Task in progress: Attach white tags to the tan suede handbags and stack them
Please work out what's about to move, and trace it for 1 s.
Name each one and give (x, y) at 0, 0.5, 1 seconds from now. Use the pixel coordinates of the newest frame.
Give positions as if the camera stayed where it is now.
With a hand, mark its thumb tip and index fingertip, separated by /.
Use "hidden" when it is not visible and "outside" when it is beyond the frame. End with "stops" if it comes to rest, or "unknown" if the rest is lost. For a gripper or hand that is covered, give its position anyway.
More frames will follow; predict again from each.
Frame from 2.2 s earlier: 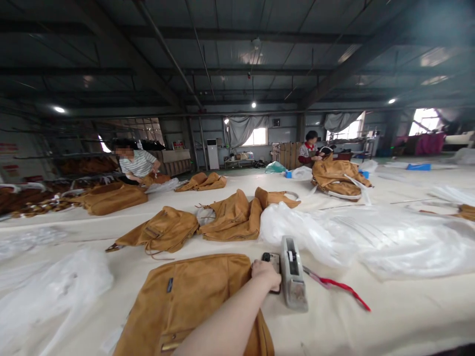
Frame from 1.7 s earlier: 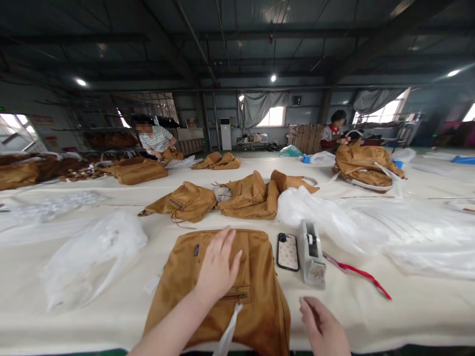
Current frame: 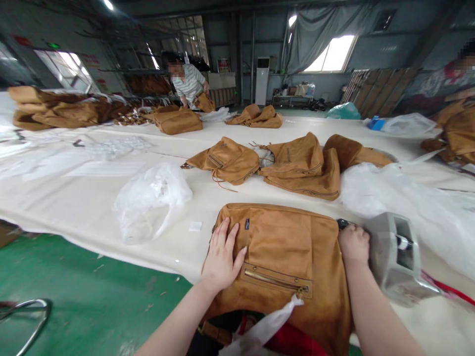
tan suede handbag: (276, 267) (282, 275) (282, 275)
phone in patterned case: (349, 233) (359, 251) (359, 251)
left hand: (243, 248)/(239, 225) (195, 225)/(197, 216) (189, 251)/(196, 240)
right hand: (345, 231)/(349, 231) (358, 273)/(356, 252) (366, 338)/(360, 314)

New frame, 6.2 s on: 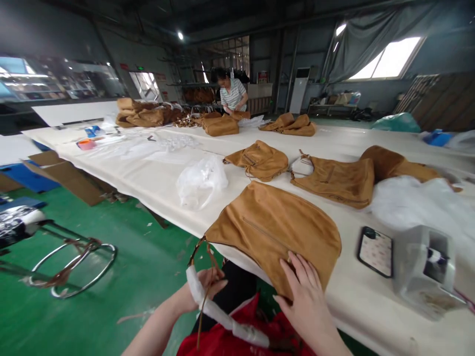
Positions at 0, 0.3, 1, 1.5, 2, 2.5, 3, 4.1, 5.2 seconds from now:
right hand: (289, 288)/(285, 262) (316, 293)/(298, 267) (308, 262)/(308, 261) (296, 265)/(291, 263) (308, 261)/(309, 263) (306, 262)/(304, 263) (306, 260)/(301, 262) (297, 254)/(295, 263) (298, 253)/(295, 268)

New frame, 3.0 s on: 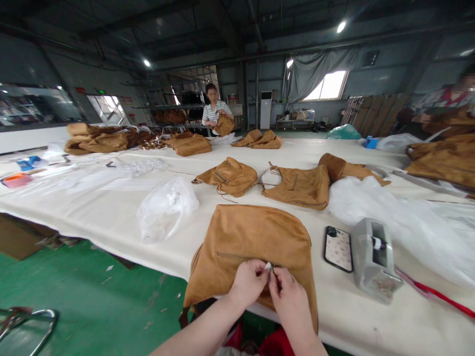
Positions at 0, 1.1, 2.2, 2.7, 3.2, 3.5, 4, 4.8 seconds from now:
left hand: (267, 271)/(270, 280) (264, 269)/(266, 278) (260, 270)/(265, 273) (261, 290)/(269, 275) (263, 274)/(266, 283) (269, 272)/(263, 278) (269, 272)/(262, 277) (258, 277)/(262, 271)
right hand: (276, 275)/(272, 278) (267, 270)/(268, 280) (267, 268)/(267, 286) (269, 268)/(270, 289) (269, 267)/(268, 288) (387, 266)/(383, 265) (389, 274)/(387, 278) unknown

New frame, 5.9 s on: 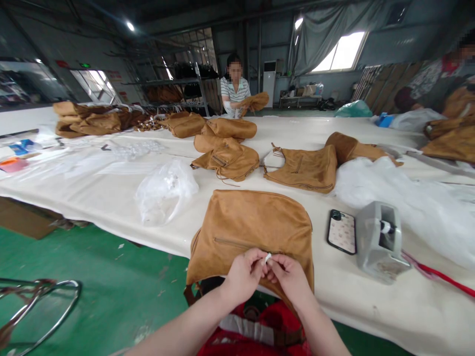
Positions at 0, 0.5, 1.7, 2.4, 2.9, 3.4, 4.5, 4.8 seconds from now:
small white tag: (267, 258) (268, 258) (267, 255) (266, 258) (273, 256) (274, 245) (275, 244) hidden
left hand: (265, 261)/(270, 263) (263, 265)/(270, 261) (263, 268)/(273, 263) (274, 251)/(273, 249) (270, 247)/(269, 248) (269, 245)/(267, 247) (270, 243)/(270, 242) (269, 241)/(271, 238)
right hand: (267, 261)/(265, 270) (270, 259)/(269, 268) (271, 259)/(270, 273) (270, 265)/(265, 261) (278, 260)/(273, 264) (278, 249)/(276, 255) (282, 254)/(279, 254) (282, 256)/(279, 257)

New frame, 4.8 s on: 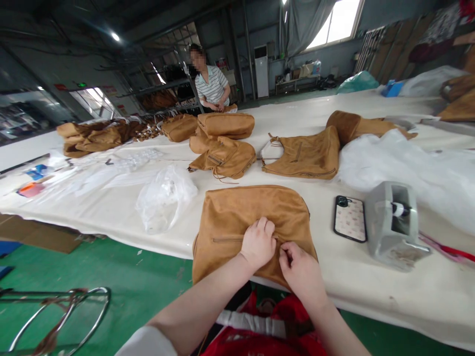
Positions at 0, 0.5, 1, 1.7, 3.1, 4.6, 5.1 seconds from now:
tan suede handbag: (254, 230) (255, 233) (254, 232) (262, 234) (258, 219) (274, 224) (274, 224)
long white wrapping strip: hidden hidden hidden hidden hidden (214, 286) outside
left hand: (270, 238)/(272, 234) (273, 237)/(275, 230) (246, 230)/(245, 211) (248, 235)/(247, 213) (244, 221)/(241, 203) (217, 299)/(223, 280) (173, 309)/(169, 318)
right hand: (284, 252)/(282, 253) (284, 252)/(282, 254) (271, 247)/(266, 245) (284, 246)/(279, 252) outside (226, 314)/(215, 287) (192, 294)/(201, 292)

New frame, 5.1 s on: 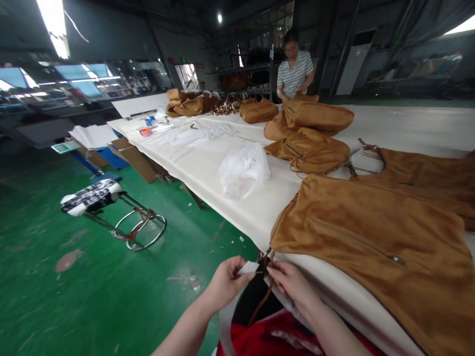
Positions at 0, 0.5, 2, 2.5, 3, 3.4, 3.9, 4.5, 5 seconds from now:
long white wrapping strip: (229, 309) (222, 320) (225, 318) (225, 320) (232, 311) (230, 323) (235, 316) (260, 267) (244, 276)
left hand: (256, 274)/(245, 278) (261, 286)/(257, 292) (261, 304)/(257, 308) (265, 308)/(257, 310) (261, 296)/(249, 307) (263, 285)/(246, 298) (264, 273)/(253, 289) (263, 265)/(264, 274) (267, 257)/(268, 263)
right hand: (267, 269)/(268, 270) (275, 273)/(273, 281) (290, 263)/(290, 269) (285, 263)/(285, 269) (271, 277)/(268, 277) (265, 274)/(269, 288) (271, 261)/(276, 273) (276, 253)/(275, 258) (277, 254)/(273, 255)

